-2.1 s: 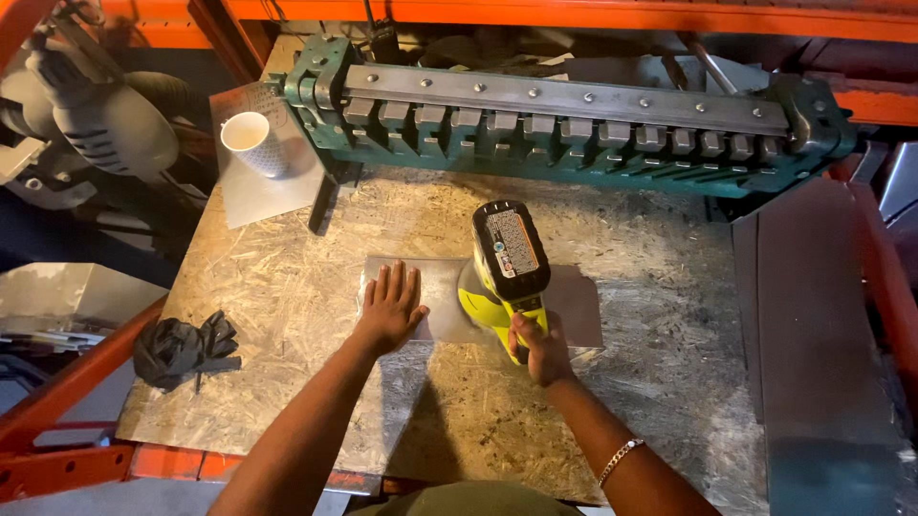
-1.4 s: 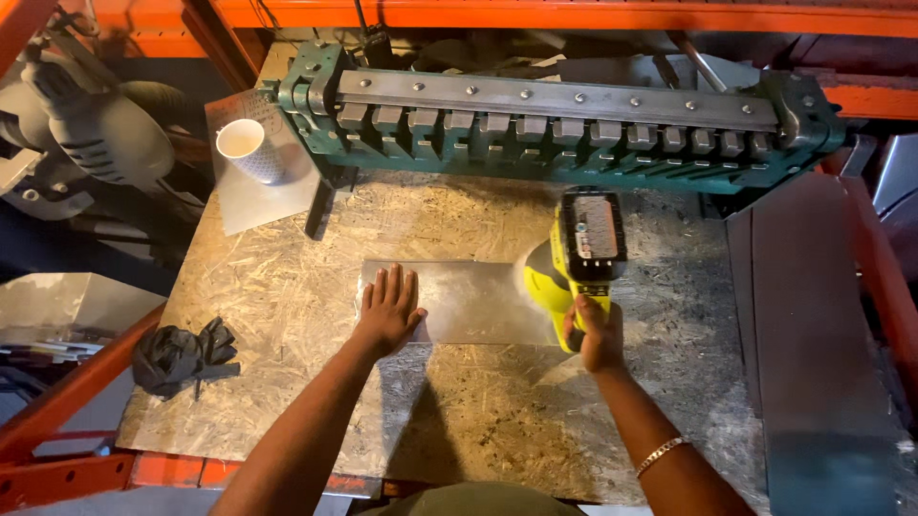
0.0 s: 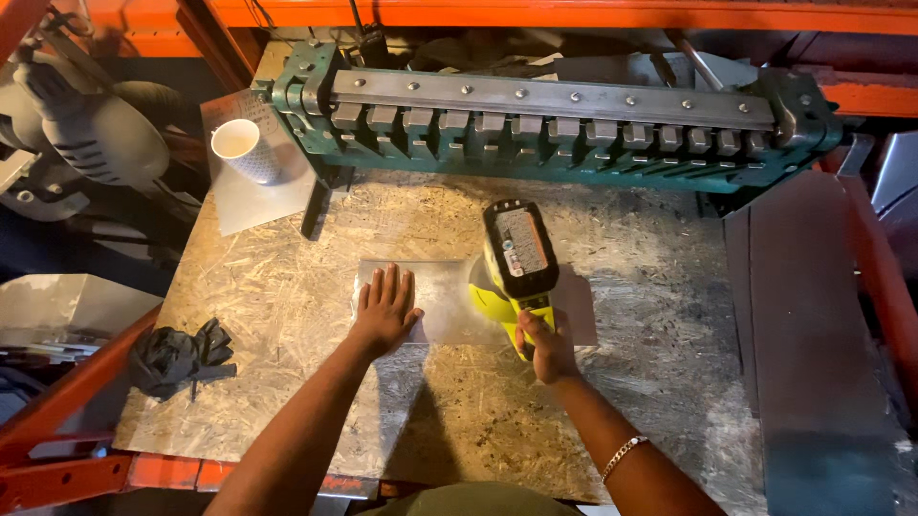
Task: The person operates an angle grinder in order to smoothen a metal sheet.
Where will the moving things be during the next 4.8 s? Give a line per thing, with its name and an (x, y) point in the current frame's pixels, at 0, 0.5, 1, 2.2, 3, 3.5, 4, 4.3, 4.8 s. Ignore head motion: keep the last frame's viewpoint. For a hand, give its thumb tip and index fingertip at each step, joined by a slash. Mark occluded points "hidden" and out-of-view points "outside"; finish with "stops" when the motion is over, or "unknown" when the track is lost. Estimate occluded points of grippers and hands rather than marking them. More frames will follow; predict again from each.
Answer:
yellow-green cordless grinder with black battery: (515, 275) (571, 272) (601, 291) (496, 279) (462, 280) (500, 285) (558, 286) (585, 276) (565, 272)
right hand: (520, 307)/(525, 330) (576, 300)/(569, 323) (603, 325)/(595, 346) (500, 306)/(505, 344) (474, 311)/(479, 329) (513, 321)/(517, 328) (569, 316)/(563, 343) (590, 301)/(578, 336) (567, 300)/(562, 321)

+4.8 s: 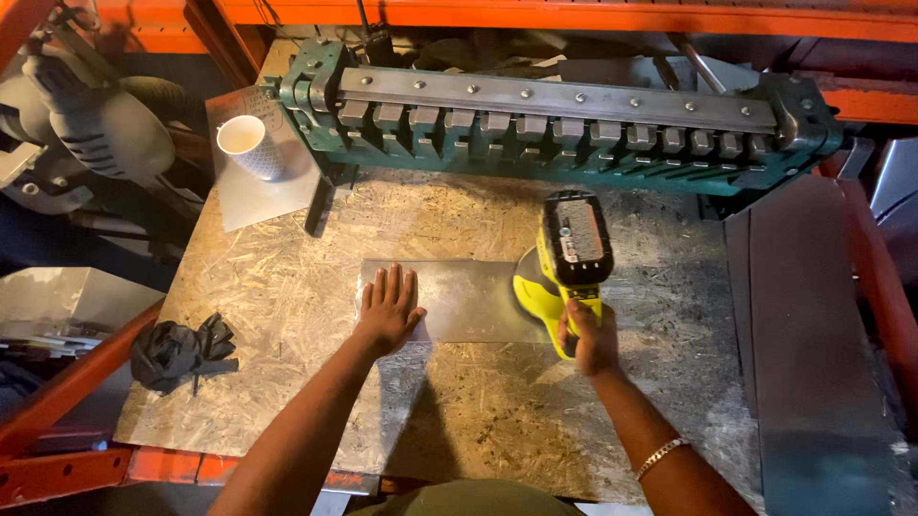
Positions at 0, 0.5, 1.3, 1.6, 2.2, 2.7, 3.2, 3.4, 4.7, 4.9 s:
yellow-green cordless grinder with black battery: (567, 271) (544, 266) (514, 269) (536, 267) (598, 276) (574, 293) (538, 289) (519, 284) (602, 279) (599, 287)
right hand: (569, 299)/(563, 320) (544, 282)/(540, 308) (521, 297)/(523, 327) (539, 294)/(540, 322) (603, 302)/(594, 323) (582, 326)/(578, 348) (543, 319)/(545, 346) (526, 314)/(529, 341) (607, 305)/(595, 326) (608, 318)/(596, 338)

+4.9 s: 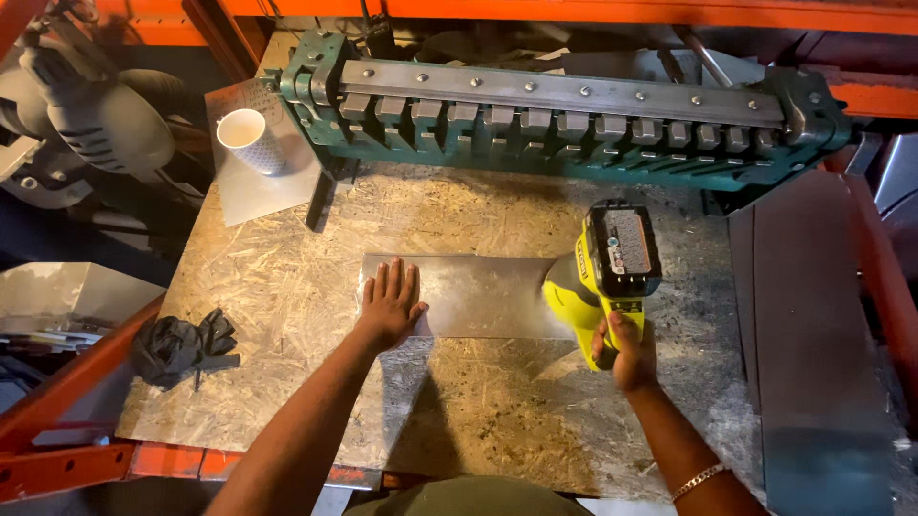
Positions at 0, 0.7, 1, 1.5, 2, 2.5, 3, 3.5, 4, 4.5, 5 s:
yellow-green cordless grinder with black battery: (604, 281) (541, 283) (533, 291) (553, 294) (609, 290) (605, 265) (534, 264) (536, 262) (520, 259) (568, 257) (624, 266)
right hand: (612, 312)/(600, 332) (549, 316)/(548, 335) (541, 327)/(541, 339) (562, 329)/(560, 349) (610, 321)/(600, 340) (608, 288)/(597, 312) (539, 291)/(535, 313) (537, 289)/(537, 318) (530, 284)/(533, 312) (571, 277)/(568, 304) (623, 287)/(612, 308)

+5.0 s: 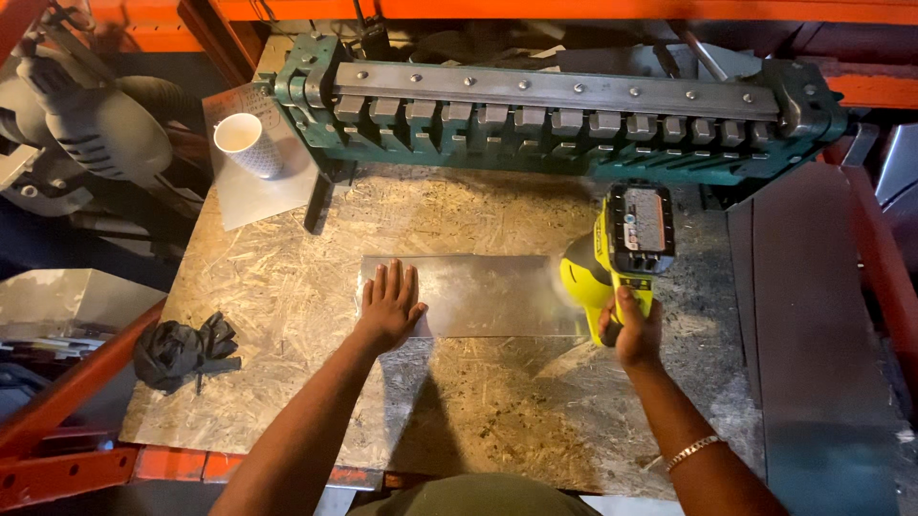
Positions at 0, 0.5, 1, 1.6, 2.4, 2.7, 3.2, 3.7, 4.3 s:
yellow-green cordless grinder with black battery: (620, 262) (612, 292) (586, 296) (519, 296) (568, 259) (600, 263) (605, 294) (597, 286) (535, 289)
right hand: (619, 284)/(609, 305) (614, 325)/(605, 345) (584, 332)/(578, 353) (523, 334)/(526, 354) (568, 283)/(561, 311) (598, 286)/(589, 309) (605, 323)/(596, 346) (596, 315)/(587, 338) (539, 321)/(537, 341)

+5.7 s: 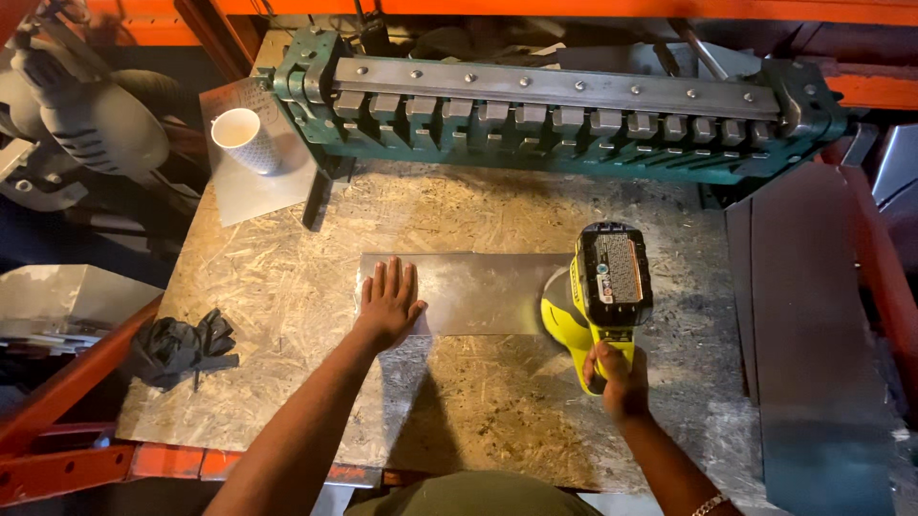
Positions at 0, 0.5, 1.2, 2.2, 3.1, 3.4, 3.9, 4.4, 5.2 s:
yellow-green cordless grinder with black battery: (598, 304) (587, 299) (512, 300) (619, 295) (600, 305) (583, 306) (536, 302) (540, 264) (625, 274)
right hand: (597, 340)/(589, 360) (588, 336)/(580, 353) (519, 338)/(519, 354) (616, 329)/(604, 348) (600, 341)/(593, 360) (585, 343)/(575, 368) (539, 341)/(537, 359) (542, 293)/(541, 318) (625, 300)/(613, 320)

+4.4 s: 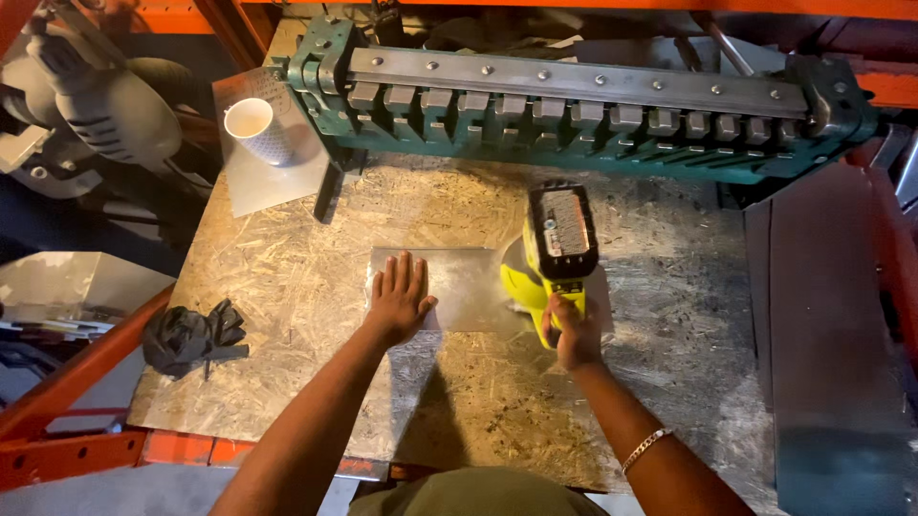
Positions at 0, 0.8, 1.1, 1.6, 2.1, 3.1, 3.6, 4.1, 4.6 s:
yellow-green cordless grinder with black battery: (552, 262) (639, 275) (629, 277) (586, 270) (558, 265) (576, 268) (620, 255) (531, 257) (517, 282)
right hand: (553, 292)/(552, 318) (638, 301)/(625, 321) (627, 304)/(615, 326) (579, 300)/(574, 334) (559, 297)/(555, 314) (577, 298)/(575, 321) (612, 274)/(601, 298) (532, 284)/(532, 307) (520, 322)/(532, 325)

